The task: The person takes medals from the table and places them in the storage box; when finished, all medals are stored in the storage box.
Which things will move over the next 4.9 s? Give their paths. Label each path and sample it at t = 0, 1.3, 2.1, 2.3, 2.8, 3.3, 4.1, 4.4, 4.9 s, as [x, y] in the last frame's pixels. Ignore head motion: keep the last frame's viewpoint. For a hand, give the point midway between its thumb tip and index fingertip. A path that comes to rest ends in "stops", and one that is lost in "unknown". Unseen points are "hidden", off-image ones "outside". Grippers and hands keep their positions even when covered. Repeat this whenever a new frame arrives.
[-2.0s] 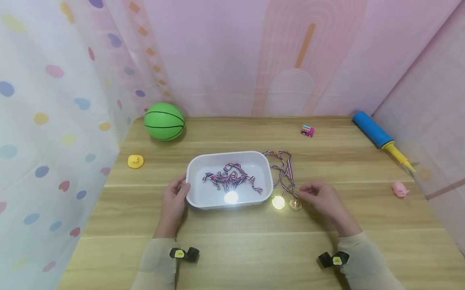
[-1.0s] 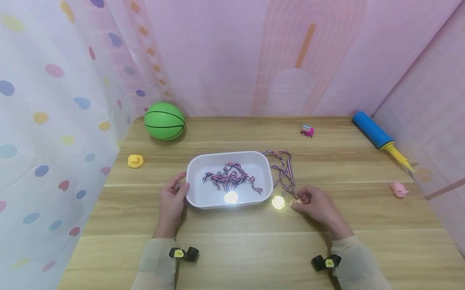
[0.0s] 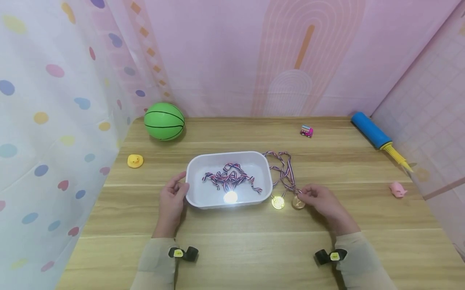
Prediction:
bronze medal with striped ribbon: [298, 202] [311, 181] [326, 159] [329, 152] [331, 147] [330, 143] [330, 139] [331, 137] [326, 133]
right hand: [287, 195] [297, 170] [317, 148] [320, 141] [323, 134] [325, 131] [322, 126] [322, 124] [316, 120]

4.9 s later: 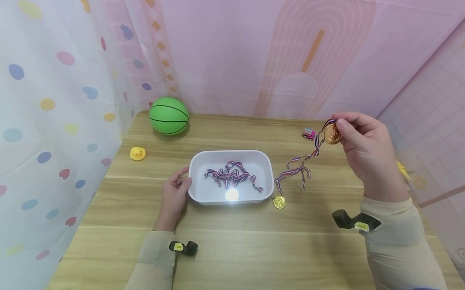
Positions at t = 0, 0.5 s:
bronze medal with striped ribbon: [332, 134] [321, 121]
right hand: [323, 121] [313, 107]

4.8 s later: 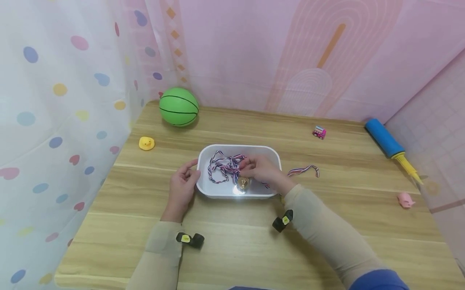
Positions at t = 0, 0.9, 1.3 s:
right hand: [229, 171] [229, 181] [233, 177]

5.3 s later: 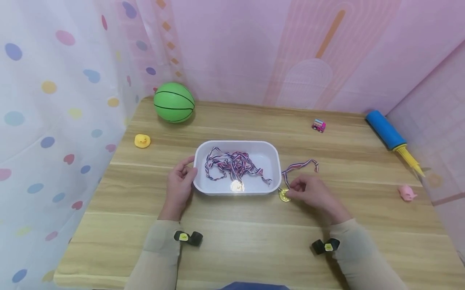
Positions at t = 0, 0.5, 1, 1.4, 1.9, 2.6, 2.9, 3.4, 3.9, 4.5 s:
gold medal with striped ribbon: [285, 195] [285, 193] [290, 189] [294, 187] [298, 184] [303, 180] [304, 175] [304, 170] [306, 157] [302, 152]
right hand: [276, 190] [274, 193] [278, 187] [280, 185] [284, 180] [289, 176] [290, 172] [291, 165] [292, 152] [290, 146]

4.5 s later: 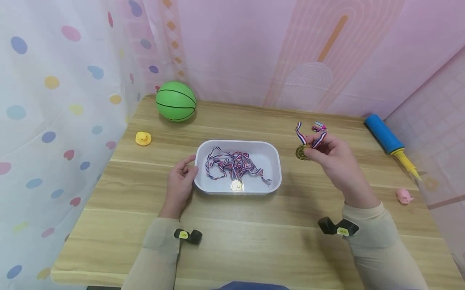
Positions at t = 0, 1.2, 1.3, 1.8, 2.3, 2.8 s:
gold medal with striped ribbon: [303, 152] [265, 151] [262, 153] [244, 172] [238, 182] [238, 185]
right hand: [292, 147] [256, 147] [252, 150] [234, 168] [230, 177] [232, 181]

